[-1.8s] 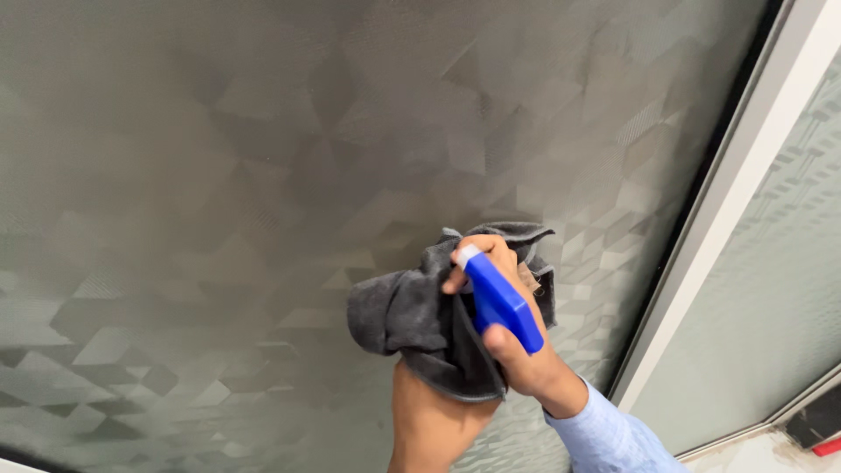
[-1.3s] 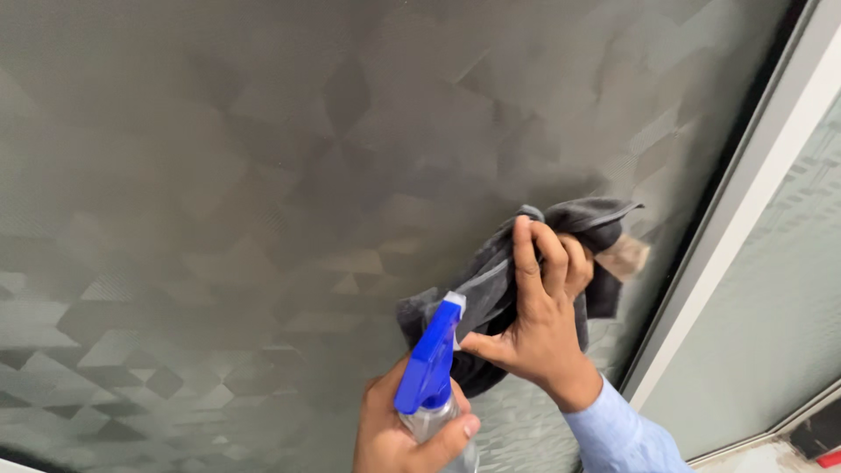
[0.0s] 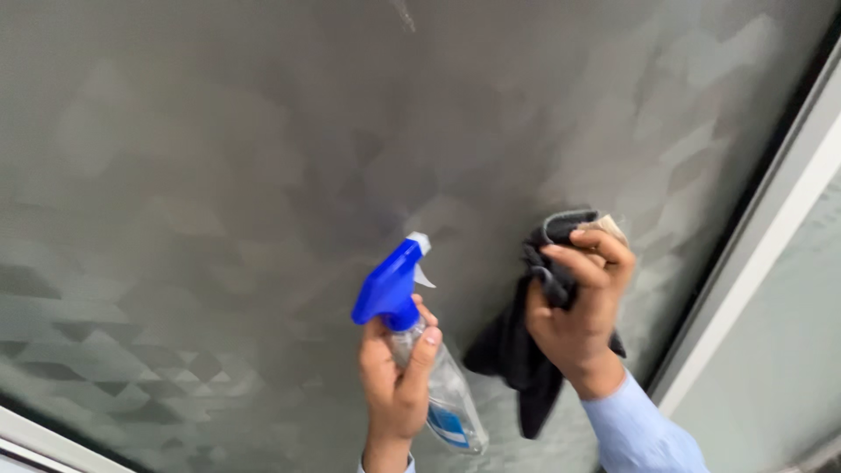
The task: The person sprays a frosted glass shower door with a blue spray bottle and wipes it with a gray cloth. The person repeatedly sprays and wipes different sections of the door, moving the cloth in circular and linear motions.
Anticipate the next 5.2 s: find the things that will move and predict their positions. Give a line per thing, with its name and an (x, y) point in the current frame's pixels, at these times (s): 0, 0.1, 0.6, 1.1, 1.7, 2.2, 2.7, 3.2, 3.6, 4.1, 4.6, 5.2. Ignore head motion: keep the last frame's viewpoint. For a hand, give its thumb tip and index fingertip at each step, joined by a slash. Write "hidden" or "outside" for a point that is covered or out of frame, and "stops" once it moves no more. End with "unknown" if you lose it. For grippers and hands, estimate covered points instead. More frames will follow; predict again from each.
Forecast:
clear spray bottle with blue head: (420, 348) (421, 343) (421, 351) (419, 353) (420, 346) (422, 346) (434, 337) (429, 344) (397, 350) (378, 345) (386, 343) (385, 346)
dark gray cloth: (539, 322) (555, 316) (543, 323) (532, 343) (530, 316) (616, 310) (646, 296) (646, 299) (571, 286) (525, 313) (619, 296) (529, 303)
left hand: (430, 327)/(414, 297) (434, 326)/(420, 297) (438, 326)/(426, 300) (438, 326)/(431, 300) (436, 326)/(428, 305) (438, 327)/(428, 305) (449, 320)/(442, 307) (444, 318)/(438, 310) (416, 328)/(404, 316) (396, 322)/(389, 315) (402, 322)/(394, 315) (403, 322)/(393, 312)
right hand: (544, 268)/(553, 241) (556, 268)/(593, 239) (527, 254)/(551, 204) (519, 251)/(517, 207) (464, 267)/(471, 214) (652, 198)/(695, 138) (662, 208)/(723, 150) (640, 199)/(709, 133) (495, 209)/(540, 127) (481, 224)/(479, 164) (637, 193)/(716, 132) (475, 239)/(531, 167)

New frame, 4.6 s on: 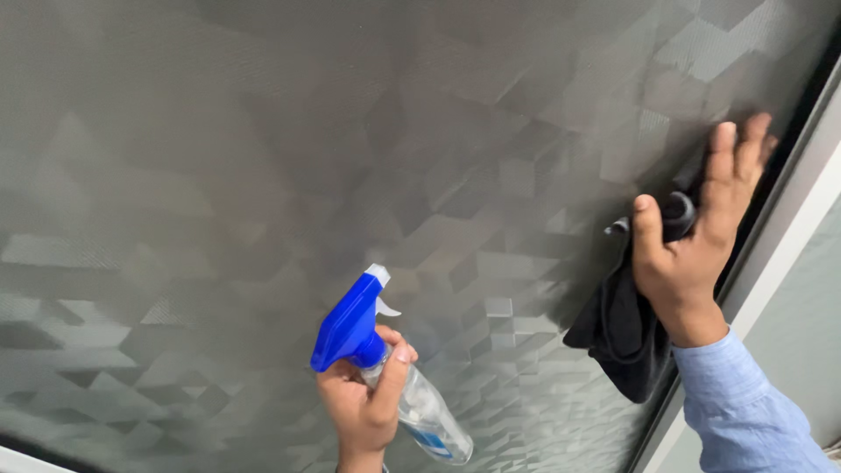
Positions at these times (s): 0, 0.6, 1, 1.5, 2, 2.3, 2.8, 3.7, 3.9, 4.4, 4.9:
clear spray bottle with blue head: (386, 372) (386, 376) (404, 389) (457, 412) (449, 419) (402, 421) (335, 452) (360, 444) (381, 441) (413, 426) (414, 427)
dark gray cloth: (628, 309) (531, 328) (522, 362) (578, 345) (558, 341) (512, 340) (431, 381) (460, 374) (514, 362) (492, 361) (514, 371)
left hand: (402, 349)/(393, 342) (403, 349)/(392, 340) (421, 360)/(414, 348) (486, 385)/(468, 381) (479, 394)/(463, 391) (433, 408)/(420, 405) (371, 447)/(354, 416) (391, 443)/(373, 437) (413, 438)/(397, 434) (450, 428)/(433, 420) (453, 426)/(438, 419)
right hand: (641, 198)/(723, 129) (470, 259)/(522, 185) (509, 273)/(516, 216) (591, 243)/(635, 183) (546, 247)/(593, 188) (495, 251)/(546, 189) (420, 281)/(460, 221) (504, 265)/(500, 211) (567, 240)/(576, 181) (449, 280)/(451, 227) (512, 273)/(497, 234)

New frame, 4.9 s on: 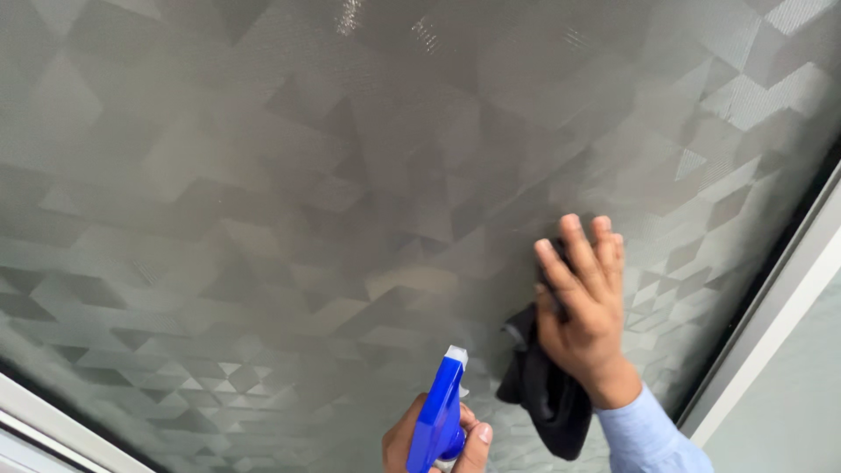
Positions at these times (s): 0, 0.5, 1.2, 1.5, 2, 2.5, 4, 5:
clear spray bottle with blue head: (442, 420) (506, 405) (511, 435) (512, 434) (510, 454) (572, 436) (637, 413) (639, 400)
dark gray cloth: (545, 374) (652, 331) (615, 351) (602, 355) (605, 372) (654, 373) (774, 292) (780, 311)
left hand: (479, 423)/(465, 415) (540, 401)/(523, 387) (545, 428)/(522, 401) (546, 431)/(524, 405) (548, 456)/(515, 392) (611, 438)/(572, 377) (684, 391)/(646, 364) (676, 389)/(646, 357)
right hand: (547, 283)/(540, 243) (687, 231)/(732, 174) (582, 267)/(614, 214) (570, 269)/(564, 228) (579, 278)/(574, 233) (624, 294)/(637, 281) (722, 253)/(754, 219) (690, 238)/(716, 206)

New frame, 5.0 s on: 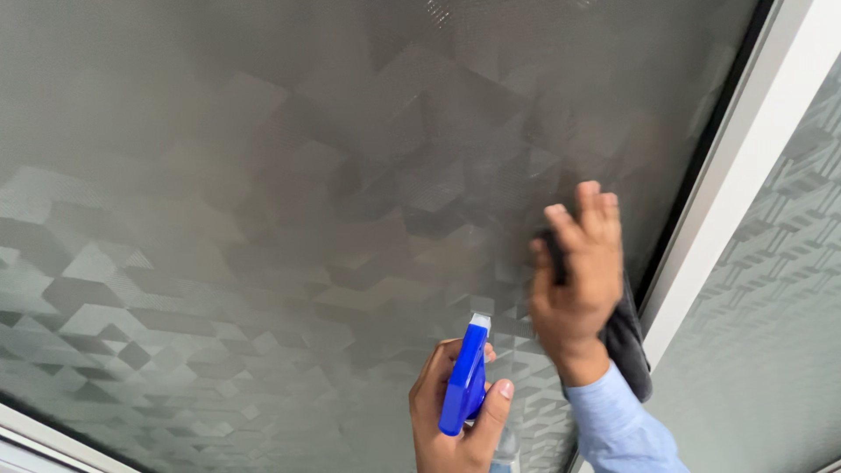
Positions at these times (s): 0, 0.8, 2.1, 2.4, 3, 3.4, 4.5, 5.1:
clear spray bottle with blue head: (470, 394) (509, 390) (623, 371) (605, 383) (625, 377) (606, 359) (573, 329) (579, 320)
dark gray cloth: (605, 315) (692, 317) (699, 314) (713, 305) (721, 306) (734, 296) (692, 255) (682, 273)
left hand: (505, 386)/(487, 354) (544, 386)/(523, 354) (664, 370)/(633, 334) (647, 379)/(619, 344) (663, 367)/(630, 335) (648, 357)/(613, 322) (604, 333)/(588, 315) (611, 322)/(592, 306)
right hand: (542, 239)/(554, 209) (776, 259)/(807, 237) (706, 233)/(760, 176) (715, 221)/(754, 165) (702, 220)/(761, 154) (707, 224)/(768, 161) (703, 176)/(724, 135) (681, 203)/(690, 168)

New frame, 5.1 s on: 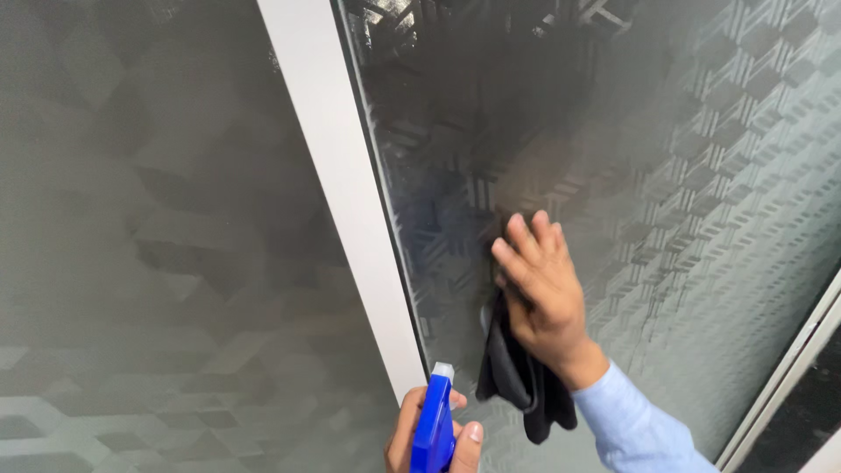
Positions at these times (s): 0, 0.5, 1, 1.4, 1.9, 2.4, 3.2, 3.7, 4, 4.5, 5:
clear spray bottle with blue head: (435, 427) (438, 440) (440, 423) (432, 434) (441, 414) (474, 402) (480, 422) (475, 380) (477, 375) (470, 422) (496, 390)
dark gray cloth: (519, 361) (526, 375) (528, 401) (543, 344) (556, 374) (537, 386) (563, 370) (569, 330) (565, 354) (558, 370) (570, 320)
left hand: (469, 424)/(451, 404) (477, 433)/(452, 404) (478, 423)/(455, 393) (473, 436)/(451, 411) (484, 408)/(462, 386) (519, 405)/(488, 375) (528, 416)/(490, 367) (514, 377)/(483, 346) (518, 371)/(488, 344) (531, 439)/(479, 401) (548, 390)/(512, 372)
right hand: (512, 275)/(499, 242) (512, 292)/(504, 261) (521, 327)/(511, 292) (548, 258)/(552, 215) (536, 291)/(538, 252) (529, 325)/(542, 284) (547, 303)/(581, 304) (558, 264)/(569, 246) (569, 291)/(569, 270) (571, 296)/(568, 273) (569, 240)/(567, 213)

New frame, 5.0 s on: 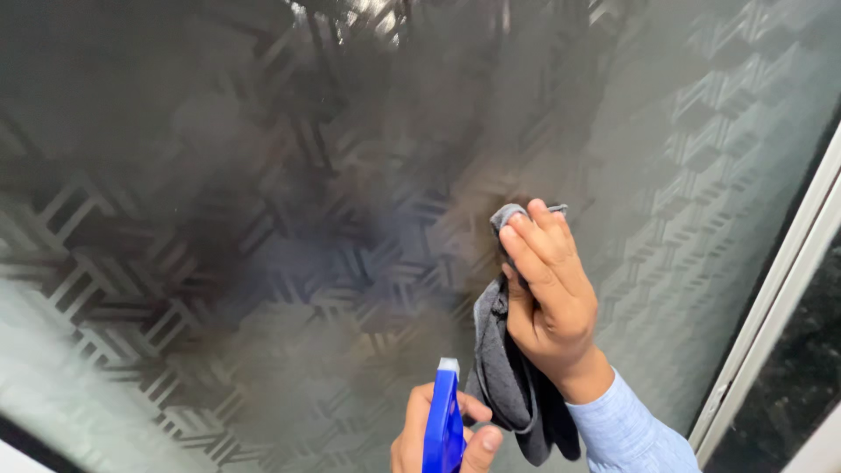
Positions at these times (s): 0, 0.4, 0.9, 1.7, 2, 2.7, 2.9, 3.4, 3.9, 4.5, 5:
clear spray bottle with blue head: (444, 423) (445, 426) (441, 429) (451, 420) (439, 415) (437, 411) (436, 406) (448, 416) (455, 415) (457, 409) (483, 397)
dark gray cloth: (513, 355) (524, 398) (524, 390) (531, 348) (531, 380) (520, 364) (525, 358) (535, 368) (539, 374) (549, 371) (568, 370)
left hand: (498, 423)/(464, 401) (496, 421)/(461, 399) (492, 419)/(461, 394) (496, 409)/(473, 384) (483, 400)/(464, 380) (481, 398)/(459, 376) (478, 389)/(455, 367) (492, 386)/(466, 370) (502, 391)/(474, 377) (504, 390)/(478, 371) (529, 380)/(502, 366)
right hand: (515, 265)/(508, 239) (520, 323)/(512, 303) (515, 314)/(510, 297) (529, 264)/(528, 234) (527, 303)/(523, 278) (517, 278)/(518, 251) (525, 276)/(527, 248) (531, 275)/(524, 260) (533, 272)/(530, 258) (543, 268)/(541, 254) (558, 268)/(555, 254)

